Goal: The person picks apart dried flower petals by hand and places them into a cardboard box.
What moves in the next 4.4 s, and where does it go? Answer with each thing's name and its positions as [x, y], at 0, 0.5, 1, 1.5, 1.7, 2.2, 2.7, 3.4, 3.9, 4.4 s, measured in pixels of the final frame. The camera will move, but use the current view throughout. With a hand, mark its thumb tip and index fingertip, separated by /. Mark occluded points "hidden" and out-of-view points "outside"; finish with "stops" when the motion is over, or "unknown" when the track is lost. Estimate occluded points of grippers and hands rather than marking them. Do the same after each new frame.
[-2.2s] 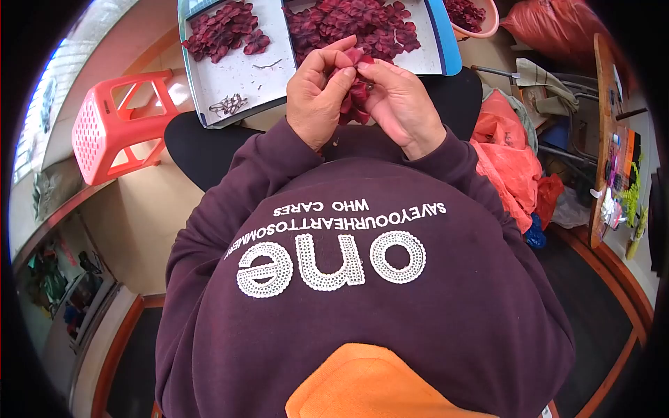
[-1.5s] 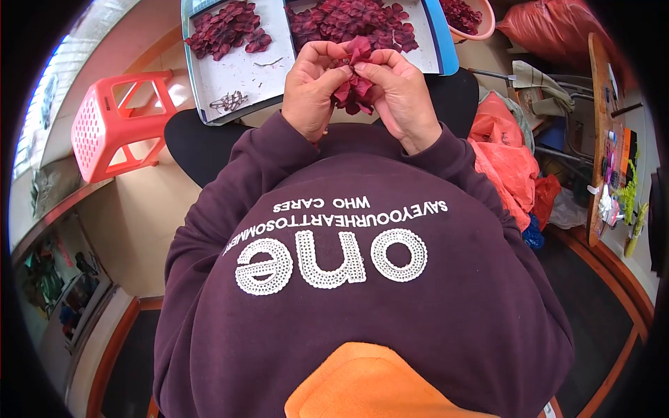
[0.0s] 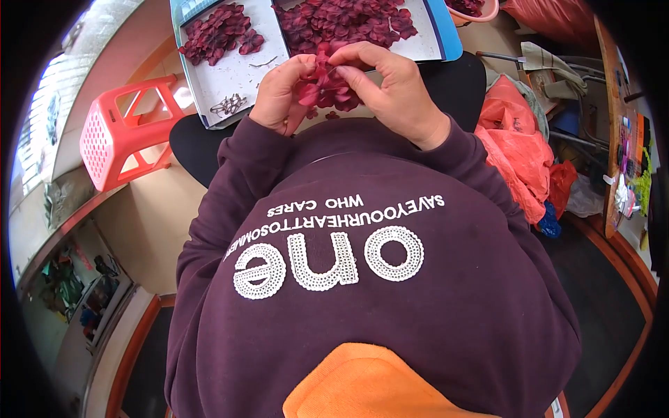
dark red flower cluster: [327, 84] [334, 86] [349, 77] [348, 69] [357, 67] [356, 62] [360, 62] [367, 79] [369, 74] [374, 76]
left hand: [308, 66]/[317, 61] [313, 65]/[326, 63] [342, 70]/[344, 57] [347, 67]/[350, 55] [347, 66]/[350, 53] [345, 62]/[350, 54] [350, 63]/[352, 54] [356, 75]/[365, 66] [356, 69]/[364, 60] [363, 76]/[371, 64]
right hand: [346, 73]/[331, 64] [354, 76]/[342, 65] [362, 63]/[354, 55] [362, 61]/[356, 48] [363, 66]/[362, 41] [366, 63]/[366, 36] [381, 47]/[382, 35] [384, 54]/[379, 56] [387, 55]/[383, 55] [381, 51]/[371, 53]

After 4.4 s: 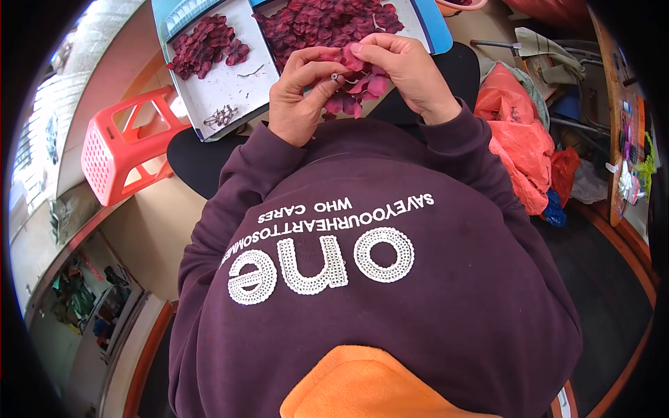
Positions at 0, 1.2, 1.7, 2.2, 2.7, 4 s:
dark red flower cluster: [353, 82] [299, 70] [304, 71] [306, 70] [323, 74] [325, 90]
left hand: [342, 82]/[349, 69] [288, 66]/[316, 56] [302, 69]/[323, 60] [299, 68]/[321, 57] [315, 76]/[335, 71] [311, 75]/[310, 66]
right hand: [358, 55]/[349, 58] [346, 52]/[331, 48] [333, 66]/[323, 50] [328, 75]/[322, 52] [326, 66]/[321, 49] [327, 79]/[331, 62]

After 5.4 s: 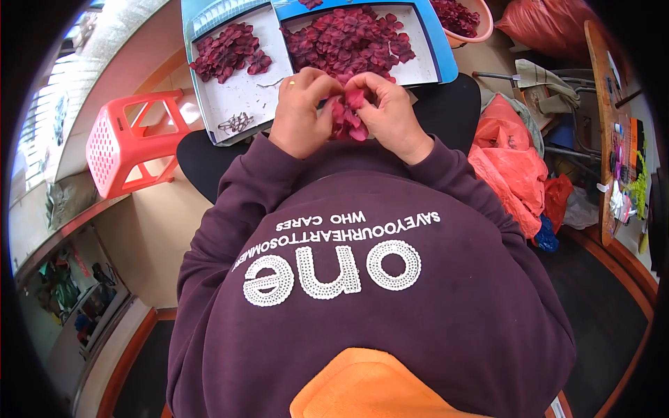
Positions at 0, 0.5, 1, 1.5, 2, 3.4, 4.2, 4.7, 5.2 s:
dark red flower cluster: [349, 111] [347, 120] [355, 111] [371, 105] [349, 110] [317, 99] [318, 108] [329, 102] [334, 113]
left hand: [332, 99]/[338, 90] [337, 106]/[343, 101] [343, 94]/[348, 88] [323, 17]/[324, 10] [303, 29]/[305, 27] [307, 77]/[307, 70] [309, 86]/[310, 76] [318, 95]/[324, 81] [323, 108]/[329, 87]
right hand: [353, 99]/[349, 94] [355, 110]/[347, 101] [359, 101]/[353, 93] [381, 94]/[374, 86] [359, 98]/[354, 92] [324, 85]/[323, 82] [326, 89]/[324, 88] [327, 83]/[320, 75] [333, 78]/[327, 81]

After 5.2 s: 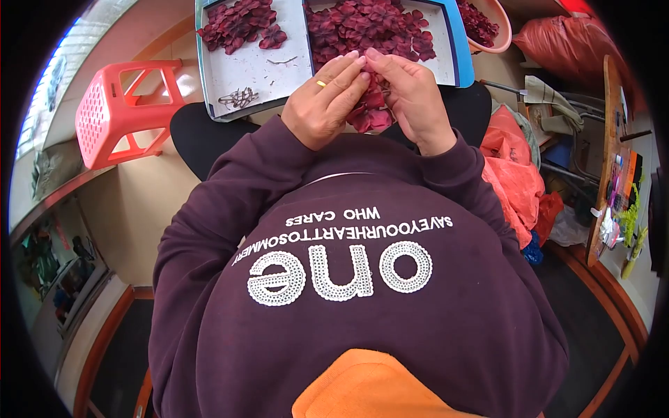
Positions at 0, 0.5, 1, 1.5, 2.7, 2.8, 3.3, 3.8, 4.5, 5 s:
dark red flower cluster: [370, 102] [373, 110] [373, 112] [368, 108] [366, 116] [365, 115] [365, 119] [361, 123] [363, 120] [366, 123]
left hand: [357, 96]/[371, 75] [361, 105]/[375, 83] [362, 100]/[375, 84] [359, 93]/[362, 80] [356, 97]/[359, 87] [353, 95]/[353, 84] [353, 97]/[355, 91] [353, 99]/[356, 94] [349, 93]/[357, 86] [348, 100]/[355, 93]
right hand: [376, 67]/[368, 68] [378, 72]/[370, 72] [380, 76]/[368, 69] [373, 74]/[361, 69] [368, 86]/[358, 85] [368, 84]/[358, 82] [368, 89]/[357, 84] [364, 92]/[354, 86] [365, 89]/[360, 83] [363, 92]/[350, 85]

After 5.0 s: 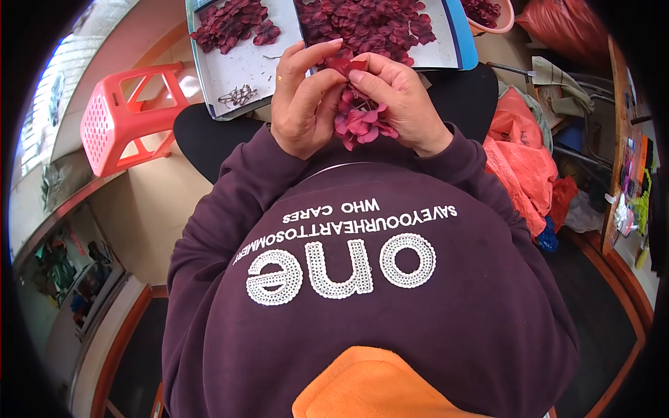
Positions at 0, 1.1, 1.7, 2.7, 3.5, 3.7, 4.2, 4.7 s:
dark red flower cluster: [361, 107] [345, 98] [350, 84] [358, 77] [362, 75] [364, 74] [354, 81] [320, 101]
left hand: [340, 85]/[345, 77] [316, 75]/[338, 66] [311, 77]/[326, 72] [345, 66]/[349, 62] [346, 64]/[351, 64] [328, 58]/[335, 58] [249, 44]/[278, 36] [225, 49]/[265, 30]
right hand: [354, 75]/[341, 70] [356, 79]/[349, 74] [369, 75]/[358, 69] [359, 78]/[354, 69] [369, 70]/[365, 64] [364, 71]/[360, 66] [353, 77]/[356, 76] [314, 86]/[310, 86]

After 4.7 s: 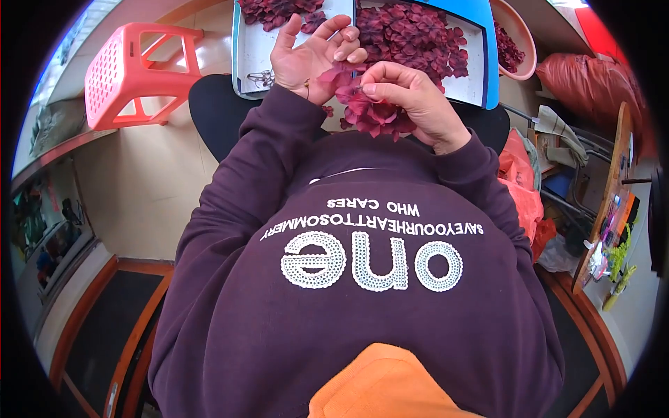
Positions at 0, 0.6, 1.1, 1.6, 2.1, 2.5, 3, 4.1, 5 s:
dark red flower cluster: [373, 106] [363, 100] [367, 100] [368, 100] [373, 103] [381, 109] stops
left hand: [288, 23]/[341, 19] [318, 35]/[352, 40] [347, 78]/[352, 75] [348, 75]/[355, 72] [348, 76]/[354, 74] [360, 90]/[367, 89] [365, 93]/[377, 89] [370, 98]/[374, 99] [373, 100]/[376, 100]
right hand: [371, 90]/[367, 88] [368, 96]/[365, 96] [371, 94]/[368, 94] [374, 95]/[372, 94] [383, 103]/[382, 103] [387, 109]/[385, 109] [393, 107]/[389, 105] stops

